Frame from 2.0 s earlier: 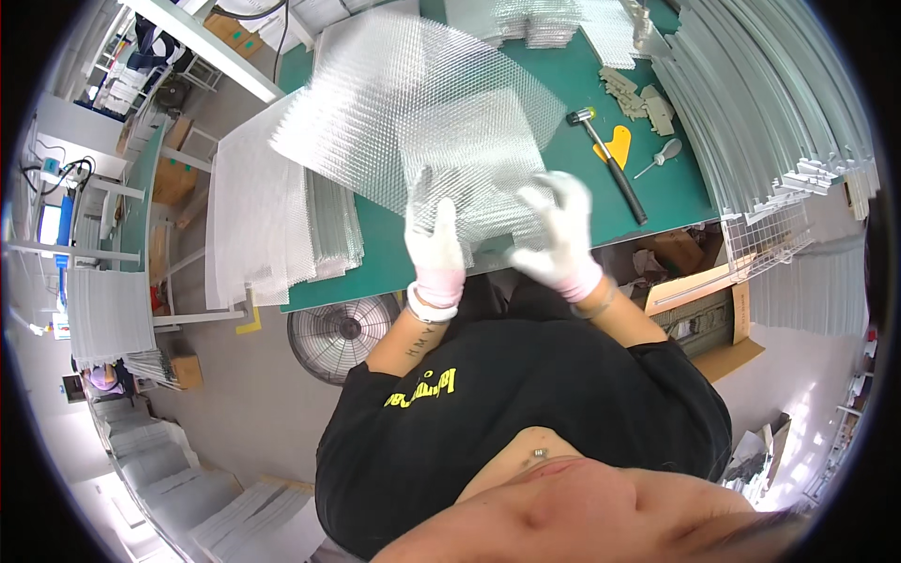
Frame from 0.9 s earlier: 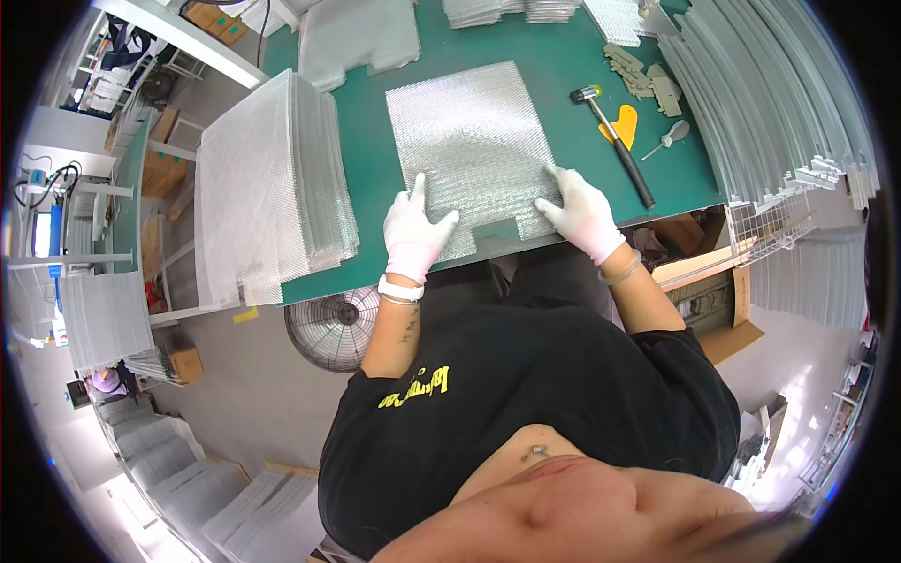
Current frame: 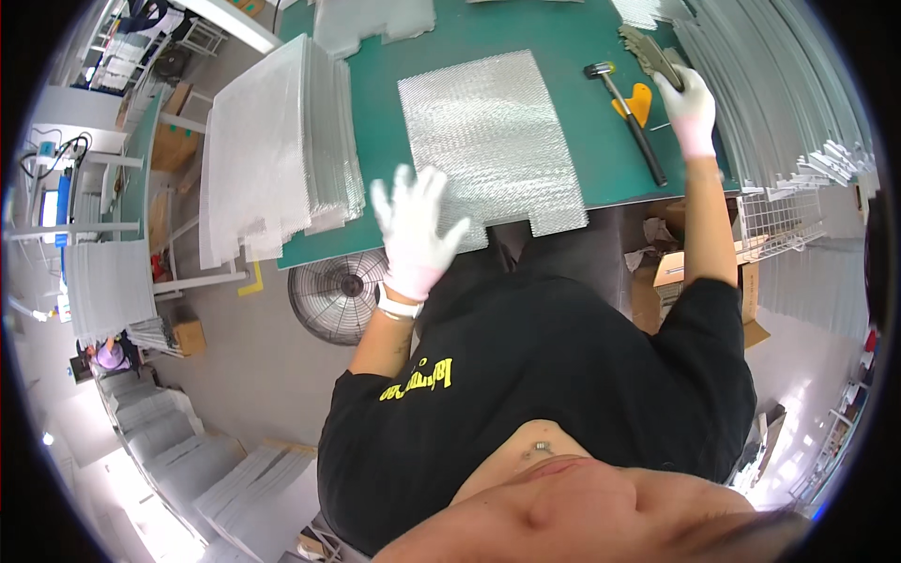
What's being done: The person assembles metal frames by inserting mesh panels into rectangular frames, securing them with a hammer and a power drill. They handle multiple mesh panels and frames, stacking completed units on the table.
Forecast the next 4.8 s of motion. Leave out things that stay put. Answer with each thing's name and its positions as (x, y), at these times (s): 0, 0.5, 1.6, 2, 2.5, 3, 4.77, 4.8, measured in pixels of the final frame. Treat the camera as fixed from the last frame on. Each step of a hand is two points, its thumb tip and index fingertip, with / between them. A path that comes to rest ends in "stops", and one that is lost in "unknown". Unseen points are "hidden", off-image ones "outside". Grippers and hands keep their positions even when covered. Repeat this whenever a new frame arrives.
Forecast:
silver metal mesh panel: (490, 144) (490, 145) (489, 146) (487, 148) (491, 144) (495, 174) (492, 101) (492, 101)
olive plastic latch piece: (655, 59) (515, 253) (508, 249) (508, 243) (523, 239) (563, 241) (533, 191) (532, 190)
folding aluminum frame strip: hidden hidden hidden hidden hidden hidden (651, 201) (677, 200)
left hand: (463, 224)/(447, 182) (466, 240)/(478, 238) (497, 244)/(508, 249) (491, 247)/(507, 244) (524, 202)/(539, 155) (548, 220)/(555, 181) (480, 189)/(513, 159) (423, 187)/(476, 151)
right hand: (657, 80)/(665, 75) (526, 251)/(516, 251) (544, 222)/(538, 234) (539, 228)/(538, 232) (541, 233)/(523, 237) (561, 228)/(551, 232) (686, 215)/(680, 205) (712, 215)/(710, 204)

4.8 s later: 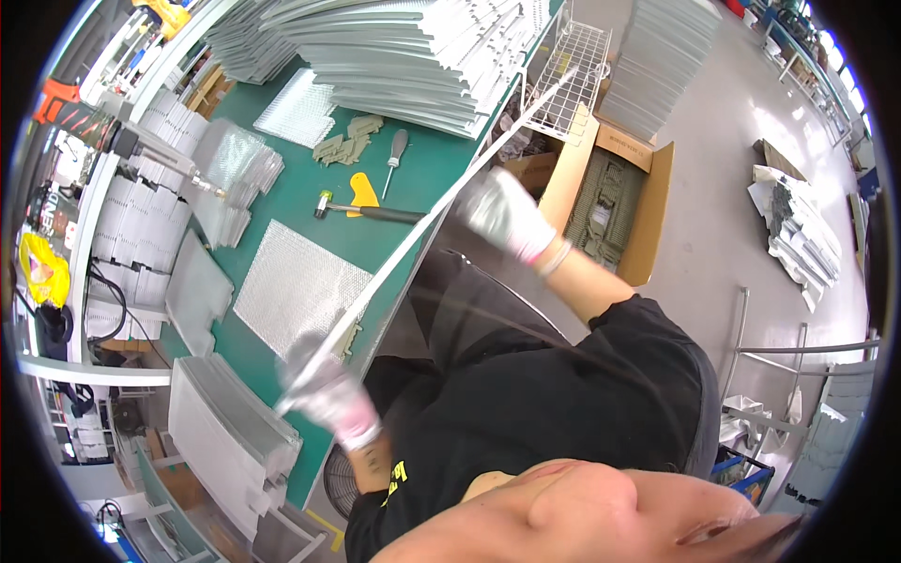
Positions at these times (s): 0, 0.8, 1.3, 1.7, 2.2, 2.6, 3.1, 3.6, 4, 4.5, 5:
silver metal mesh panel: (300, 293) (300, 293) (315, 322) (293, 309) (285, 303) (286, 296) (283, 309) (282, 315) (263, 298) (152, 323) (139, 285)
olive plastic latch piece: (349, 338) (349, 338) (346, 380) (324, 369) (317, 344) (317, 341) (312, 348) (314, 352) (310, 365) (216, 438) (200, 415)
folding aluminum frame strip: (429, 225) (396, 312) (412, 328) (405, 308) (414, 309) (422, 307) (424, 295) (434, 308) (444, 318) (351, 424) (316, 417)
left hand: (279, 404)/(289, 356) (294, 424)/(300, 404) (378, 371)/(392, 348) (337, 315)/(345, 291) (335, 283)/(348, 270) (340, 276)/(344, 263) (356, 309)/(355, 290) (299, 392)/(284, 375) (301, 404)/(261, 399) (237, 462)/(217, 455) (220, 444)/(204, 449)
right hand: (489, 180)/(475, 179) (310, 192)/(308, 208) (337, 300)/(344, 307) (401, 318)/(379, 285) (398, 301)/(380, 281) (402, 300)/(382, 280) (327, 277)/(327, 270) (333, 285)/(327, 284) (349, 277)/(332, 269) (263, 282)/(222, 247) (250, 247)/(234, 216)

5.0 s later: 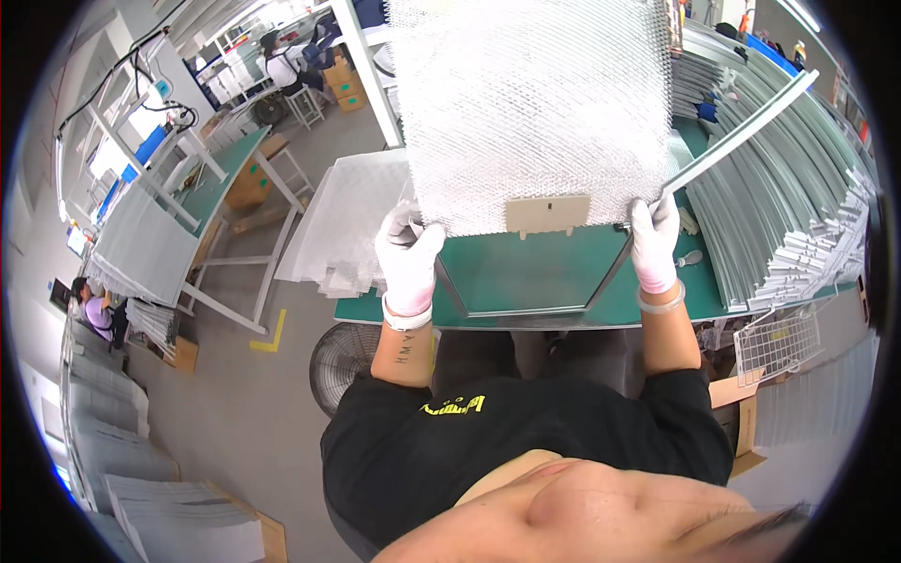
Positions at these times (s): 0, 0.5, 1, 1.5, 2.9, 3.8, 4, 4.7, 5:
silver metal mesh panel: (535, 99) (536, 94) (588, 77) (580, 86) (572, 96) (550, 97) (537, 104) (533, 113) (533, 131)
olive plastic latch piece: (546, 214) (548, 215) (577, 195) (566, 198) (563, 201) (559, 202) (555, 211) (549, 229) (548, 229)
folding aluminum frame strip: (527, 311) (512, 299) (539, 284) (539, 290) (535, 288) (544, 287) stops
left hand: (437, 226)/(422, 209) (435, 229)/(419, 222) (471, 196)/(456, 184) (469, 194)/(462, 187) (461, 205)/(450, 187) (479, 208)/(470, 187) (480, 214)/(470, 193) (456, 194)/(451, 172) (458, 192)/(454, 174)
right hand: (629, 199)/(637, 173) (630, 201)/(642, 168) (654, 195)/(667, 164) (640, 205)/(654, 179) (638, 204)/(652, 180) (635, 210)/(641, 207) (632, 211)/(635, 204) (636, 194)/(637, 176) (638, 197)/(645, 180)

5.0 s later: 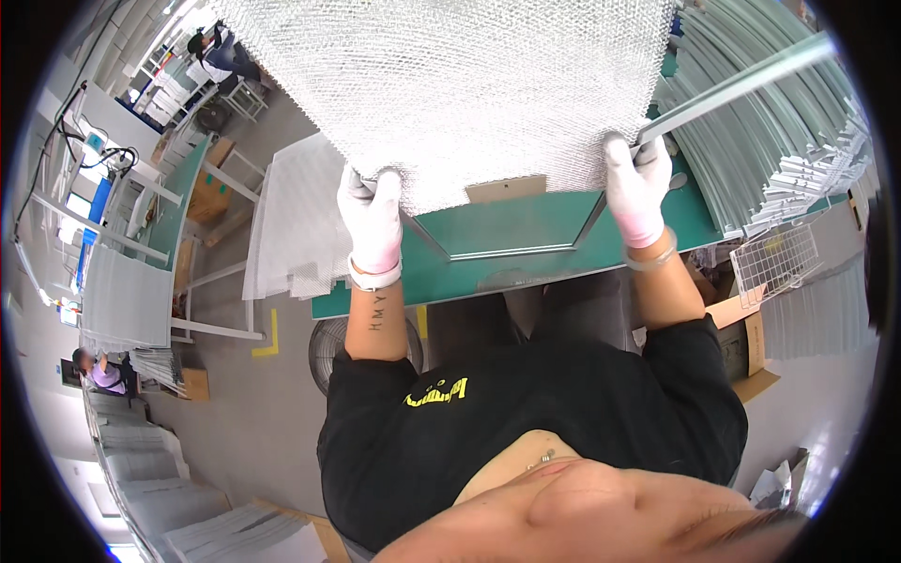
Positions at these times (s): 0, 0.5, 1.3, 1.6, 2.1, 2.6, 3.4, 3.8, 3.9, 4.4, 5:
silver metal mesh panel: (465, 77) (479, 95) (459, 91) (470, 99) (477, 130) (501, 173) (498, 179) (507, 185) (507, 190) (513, 185) (522, 193)
olive plastic latch piece: (505, 189) (511, 194) (509, 194) (507, 202) (511, 211) (512, 247) (513, 236) (518, 236) (518, 234) (520, 227) (525, 223)
folding aluminum frame strip: (512, 252) (506, 245) (511, 242) (509, 244) (507, 235) (512, 252) (514, 242) (520, 240) (521, 238) (523, 231) (529, 227)
left hand: (393, 168)/(383, 150) (398, 179)/(387, 156) (394, 183)/(380, 157) (406, 191)/(394, 162) (419, 210)/(405, 183) (448, 239)/(442, 223) (381, 189)/(371, 168) (389, 206)/(387, 198) (390, 214)/(391, 209) (387, 220)/(390, 215) (396, 224)/(401, 216)
right hand: (607, 133)/(613, 111) (618, 142)/(623, 123) (612, 152)/(618, 127) (602, 157)/(607, 131) (608, 167)/(611, 142) (578, 215)/(581, 192) (602, 127)/(598, 103) (607, 134)/(597, 118) (613, 136)/(600, 121) (604, 144)/(602, 134) (620, 169)/(615, 160)

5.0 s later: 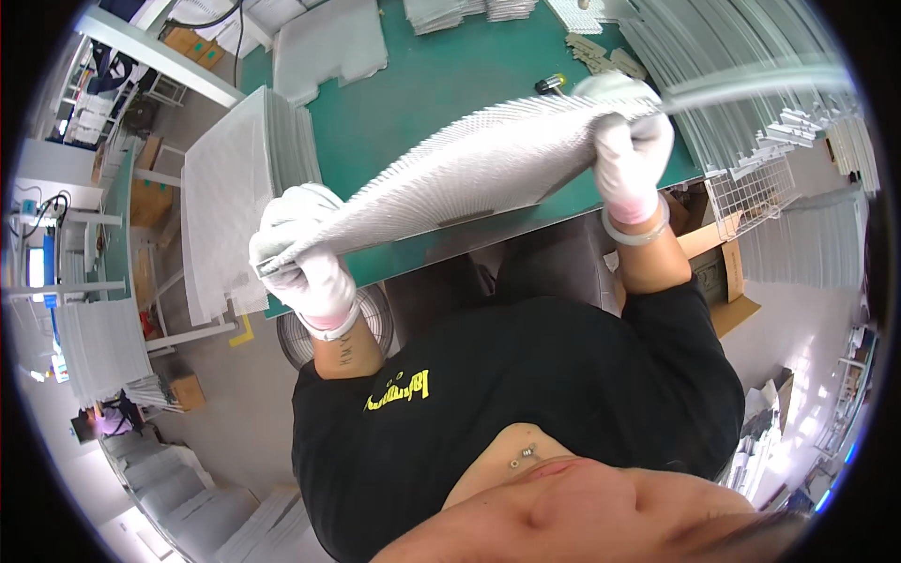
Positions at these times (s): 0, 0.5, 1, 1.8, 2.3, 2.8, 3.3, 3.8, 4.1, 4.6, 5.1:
silver metal mesh panel: (458, 176) (493, 329) (489, 333) (489, 332) (488, 326) (456, 169) (423, 146) (442, 159) (448, 167) (433, 197) (411, 209)
olive plastic latch piece: (466, 218) (476, 223) (472, 226) (470, 227) (470, 226) (465, 220) (454, 220) (458, 225) (460, 232) (441, 253) (420, 268)
folding aluminum frame strip: (472, 222) (467, 216) (477, 215) (470, 217) (476, 217) (468, 224) (457, 226) (461, 233) (463, 239) (442, 259) (422, 273)
left hand: (300, 249)/(307, 229) (450, 309)/(478, 253) (485, 212)/(489, 206) (495, 212)/(493, 209) (493, 208)/(494, 199) (311, 218)/(290, 205) (299, 158)/(278, 146) (319, 183)/(305, 192) (325, 185)/(309, 179) (336, 190)/(321, 170) (332, 179)/(301, 163)
right hand: (595, 126)/(586, 111) (609, 351)/(629, 335) (614, 354)/(626, 337) (617, 353)/(628, 340) (614, 338)/(617, 329) (518, 199)/(527, 156) (570, 83)/(572, 59) (568, 87)/(659, 22) (582, 109)/(588, 28) (576, 142)/(506, 116) (483, 138)/(421, 130)

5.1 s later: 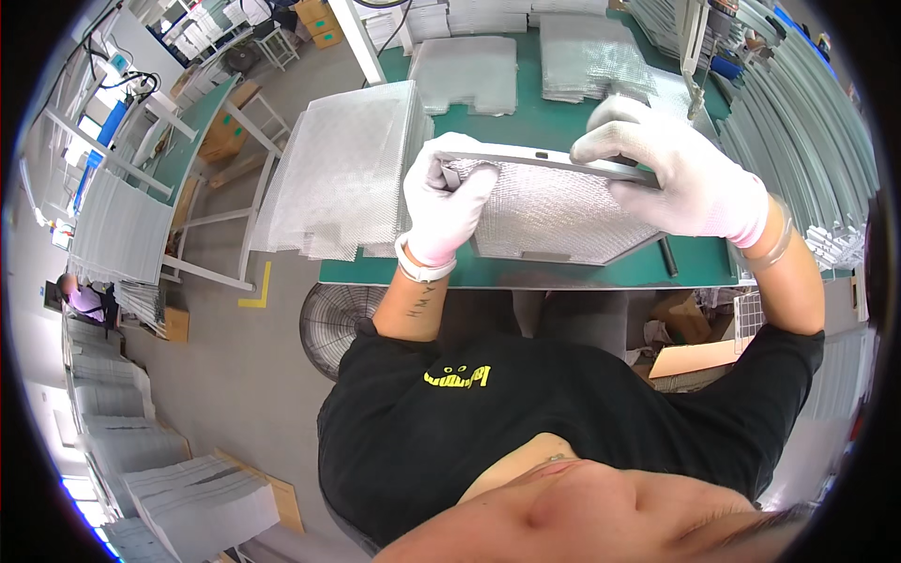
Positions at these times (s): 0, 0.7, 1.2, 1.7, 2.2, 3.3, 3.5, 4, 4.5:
silver metal mesh panel: (556, 211) (553, 200) (542, 203) (544, 212) (545, 212) (564, 186) (583, 150) (548, 156) (540, 152)
olive plastic latch piece: (545, 258) (537, 256) (536, 256) (539, 259) (542, 258) (555, 246) (537, 205) hidden hidden
folding aluminum frame strip: (545, 262) (537, 262) (533, 264) (536, 265) (538, 262) (555, 255) (538, 211) (540, 127) (533, 126)
black-handled mallet hammer: (666, 253) (666, 253) (666, 253) (666, 253) (666, 253) (666, 253) (655, 220) (691, 244) (657, 252)
left hand: (495, 169)/(475, 146) (488, 142)/(454, 116) (479, 145)/(460, 125) (468, 164)/(450, 145) (474, 167)/(460, 149) (457, 128)/(452, 104) (537, 82)/(555, 60) (643, 172)/(655, 158) (629, 169)/(630, 159)
right hand: (622, 179)/(596, 156) (614, 167)/(553, 122) (609, 174)/(550, 136) (609, 186)/(552, 156) (608, 192)/(554, 159) (723, 155)/(721, 124) (655, 236)/(663, 217) (684, 253)/(674, 244) (632, 258)/(623, 254)

